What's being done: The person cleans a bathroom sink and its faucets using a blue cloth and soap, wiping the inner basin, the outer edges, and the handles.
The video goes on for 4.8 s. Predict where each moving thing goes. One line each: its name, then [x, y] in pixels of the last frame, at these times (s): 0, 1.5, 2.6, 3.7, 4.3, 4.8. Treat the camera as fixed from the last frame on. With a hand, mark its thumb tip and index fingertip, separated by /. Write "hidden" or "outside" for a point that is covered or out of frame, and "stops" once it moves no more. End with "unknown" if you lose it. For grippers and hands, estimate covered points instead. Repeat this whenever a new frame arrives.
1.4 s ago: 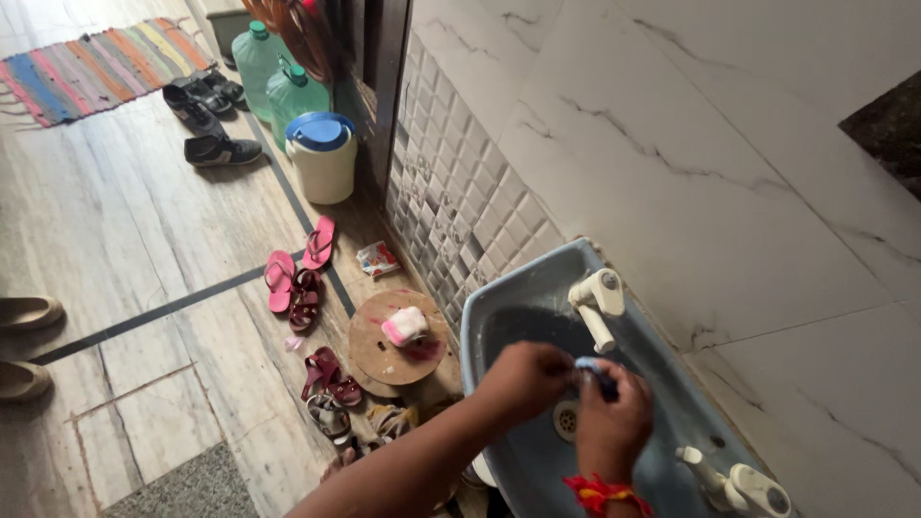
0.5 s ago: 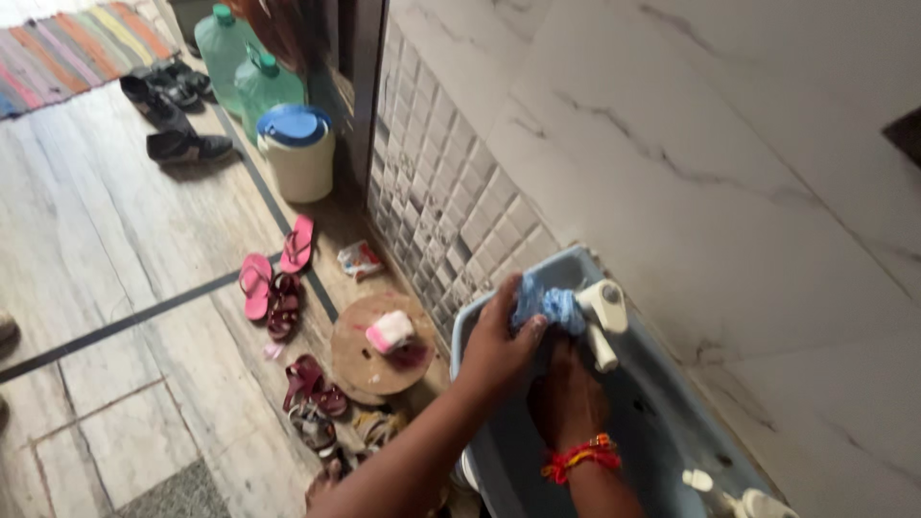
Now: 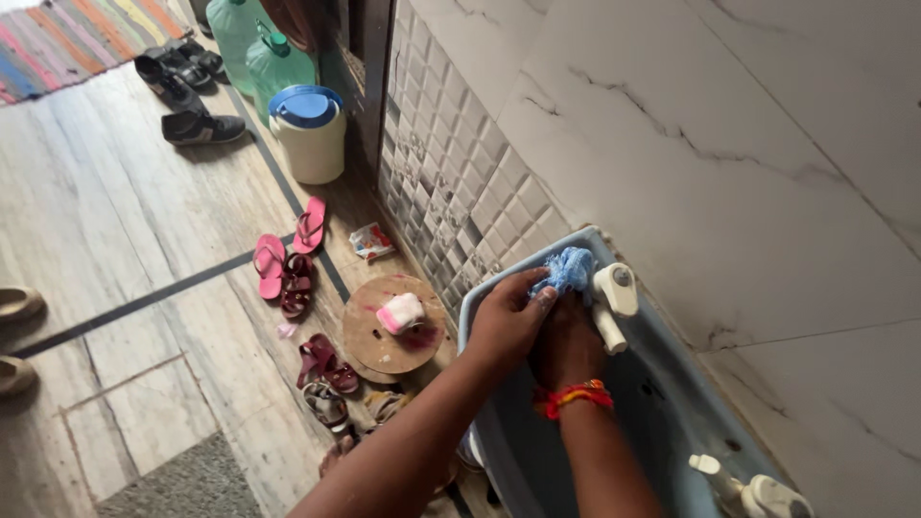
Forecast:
blue checked cloth: [567, 270] [577, 336] [563, 315] [570, 332] [574, 321] [588, 359]
left hand: [551, 294]/[548, 274] [613, 282]/[578, 276] [608, 282]/[574, 273] [606, 280]/[575, 271] [598, 284]/[569, 271] [594, 276]/[568, 265]
right hand: [540, 318]/[550, 295] [572, 346]/[602, 290] [552, 322]/[601, 275] [553, 357]/[587, 301] [559, 330]/[595, 274] [581, 369]/[587, 347]

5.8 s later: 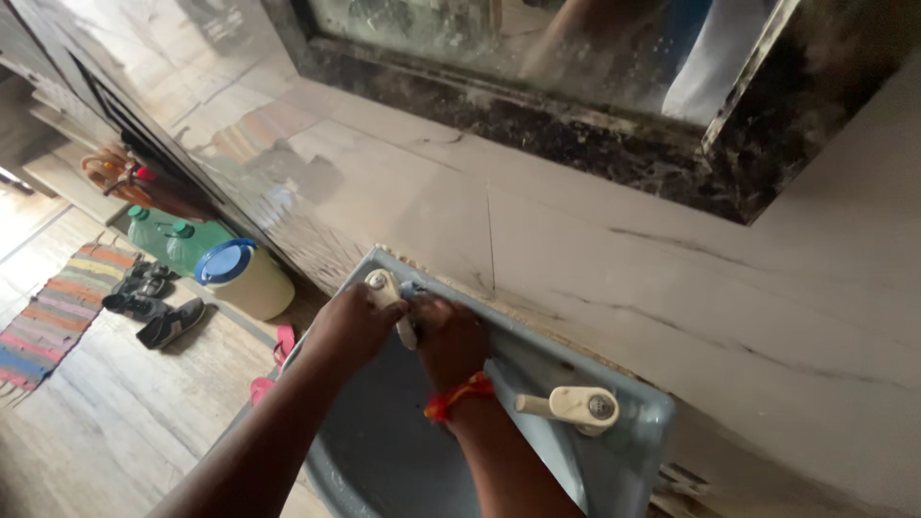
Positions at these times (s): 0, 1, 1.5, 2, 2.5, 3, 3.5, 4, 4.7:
blue checked cloth: [412, 294] [414, 379] [450, 281] [426, 291] [418, 280] [420, 297] [415, 316] [415, 384] [423, 327]
left hand: [404, 306]/[371, 309] [409, 308]/[373, 307] [418, 302]/[401, 262] [412, 303]/[419, 269] [408, 307]/[419, 251] [409, 301]/[421, 245] [408, 301]/[418, 248] [414, 387]/[422, 379] [438, 379]/[406, 309]
right hand: [413, 316]/[411, 304] [372, 333]/[386, 290] [434, 307]/[436, 282] [415, 307]/[427, 287] [396, 320]/[422, 262] [404, 338]/[432, 278] [408, 328]/[424, 273] [408, 402]/[420, 387] [447, 312]/[436, 292]

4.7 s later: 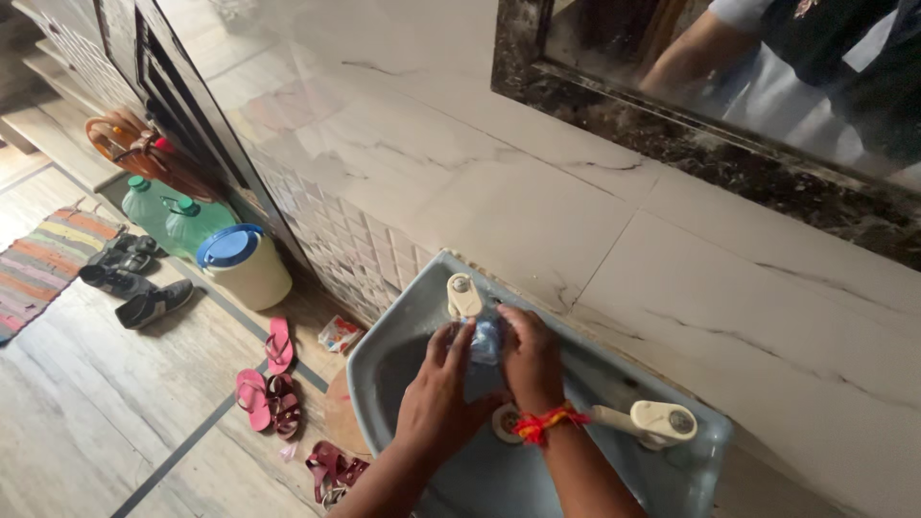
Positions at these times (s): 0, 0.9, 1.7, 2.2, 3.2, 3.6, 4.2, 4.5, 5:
blue checked cloth: [484, 342] [477, 339] [497, 341] [477, 324] [489, 336] [483, 323] [485, 338] [486, 345] [497, 346]
left hand: [501, 397]/[472, 323] [482, 350]/[468, 310] [479, 333]/[471, 340] [463, 346]/[463, 342] [466, 373]/[473, 363] [463, 347]/[465, 337] [461, 329]/[463, 321] [478, 388]/[477, 380] [476, 367]/[473, 364]
right hand: [505, 329]/[496, 309] [498, 337]/[479, 317] [516, 351]/[510, 338] [510, 344]/[499, 326] [517, 373]/[511, 341] [515, 359]/[514, 346] [523, 379]/[520, 356] [501, 357]/[501, 358] [517, 351]/[517, 327]

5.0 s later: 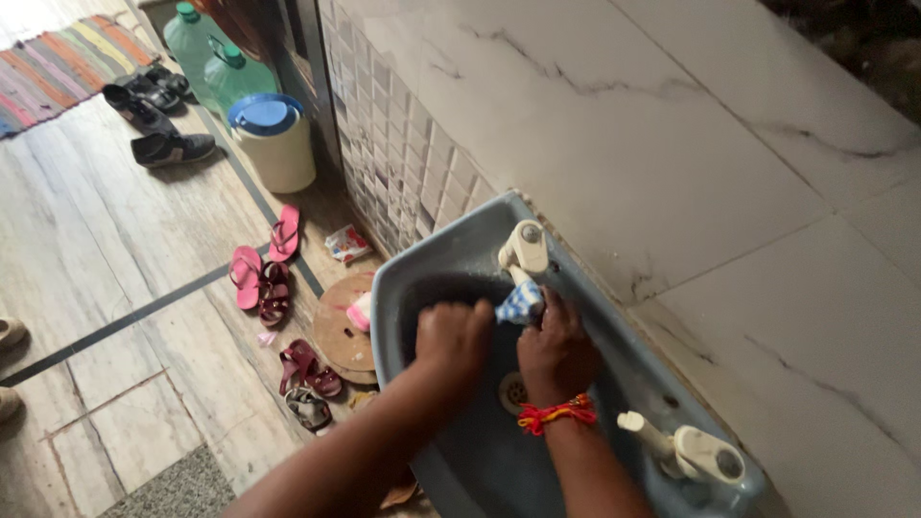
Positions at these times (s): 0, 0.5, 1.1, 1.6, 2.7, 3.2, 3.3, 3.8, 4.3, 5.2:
blue checked cloth: [521, 302] [525, 301] [501, 270] [505, 279] [495, 282] [513, 277] [522, 296] [513, 283] [531, 285] [539, 335]
left hand: [493, 317]/[489, 313] [482, 319]/[497, 300] [490, 274]/[477, 287] [484, 286]/[482, 295] [480, 300]/[476, 306] [490, 315]/[489, 319] [501, 345]/[499, 339] [495, 332]/[492, 335] [496, 299]/[499, 310] [499, 323]/[497, 328]
right hand: [541, 313]/[548, 289] [580, 298]/[572, 276] [540, 272]/[544, 265] [541, 286]/[548, 279] [540, 283]/[543, 279] [547, 295]/[545, 283] [554, 313]/[553, 302] [550, 293]/[547, 287] [582, 295]/[573, 281] [586, 341]/[590, 324]

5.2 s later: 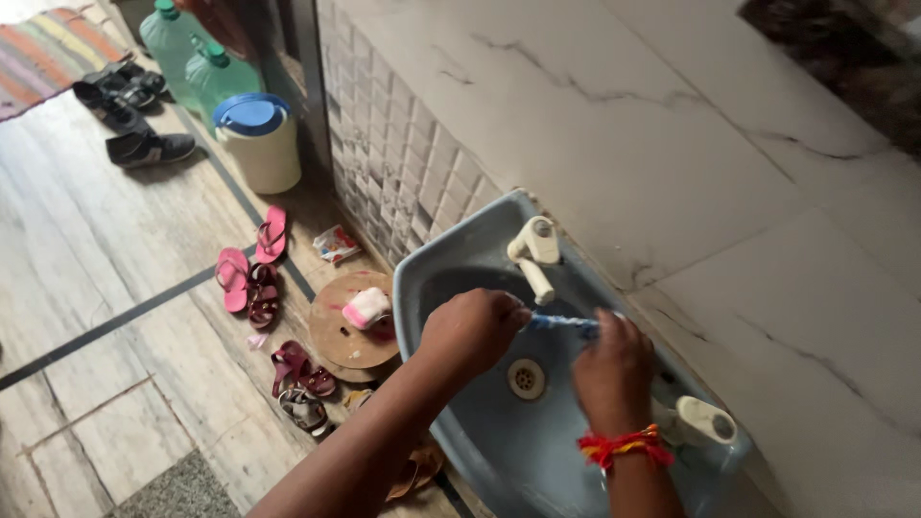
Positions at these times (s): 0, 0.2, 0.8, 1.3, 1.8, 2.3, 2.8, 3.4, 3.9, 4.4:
blue checked cloth: [561, 324] [557, 335] [552, 297] [539, 293] [549, 290] [549, 296] [521, 291] [539, 289] [549, 320] [551, 309]
left hand: [529, 312]/[523, 318] [550, 330]/[561, 328] [527, 293]/[531, 295] [517, 289]/[529, 291] [516, 294]/[516, 294] [515, 294]/[518, 290] [506, 289]/[495, 294] [523, 291]/[513, 304] [509, 317]/[507, 328] [524, 330]/[530, 305]
right hand: [603, 328]/[604, 314] [540, 344]/[553, 297] [568, 287]/[568, 281] [565, 302]/[564, 294] [576, 291]/[576, 285] [571, 288]/[574, 287] [559, 295]/[559, 291] [562, 315]/[550, 315] [592, 329]/[586, 323] [564, 263]/[574, 261]

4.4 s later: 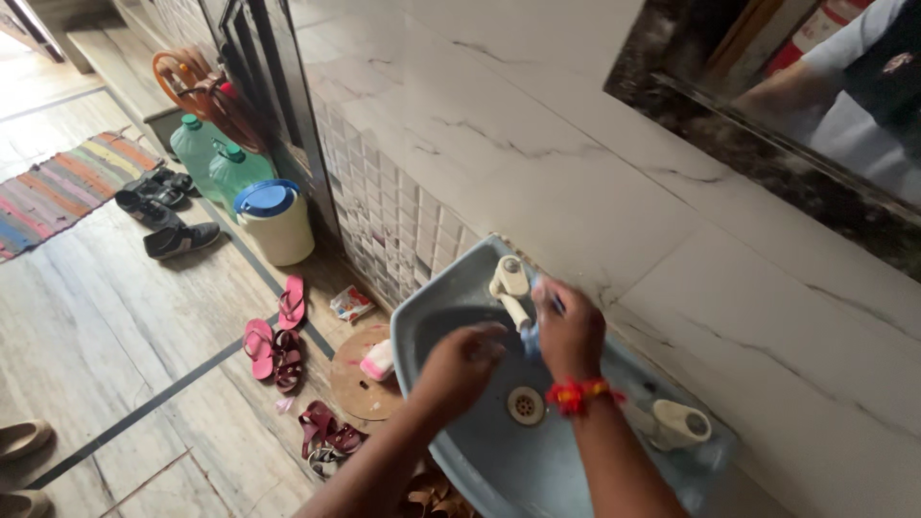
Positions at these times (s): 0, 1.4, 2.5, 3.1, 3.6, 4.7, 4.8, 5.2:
blue checked cloth: [532, 335] [484, 449] hidden hidden [445, 382] [448, 315] [456, 318] [453, 333]
left hand: [506, 356]/[511, 334] [535, 283]/[532, 261] [425, 367]/[417, 329] [428, 316]/[415, 293] [421, 307]/[426, 294] stops
right hand: [537, 293]/[547, 289] [485, 491]/[479, 474] [473, 464]/[477, 438] [455, 451]/[454, 412] [453, 386]/[441, 355] [445, 331]/[444, 321] [458, 301]/[471, 295] [462, 330]/[469, 322]

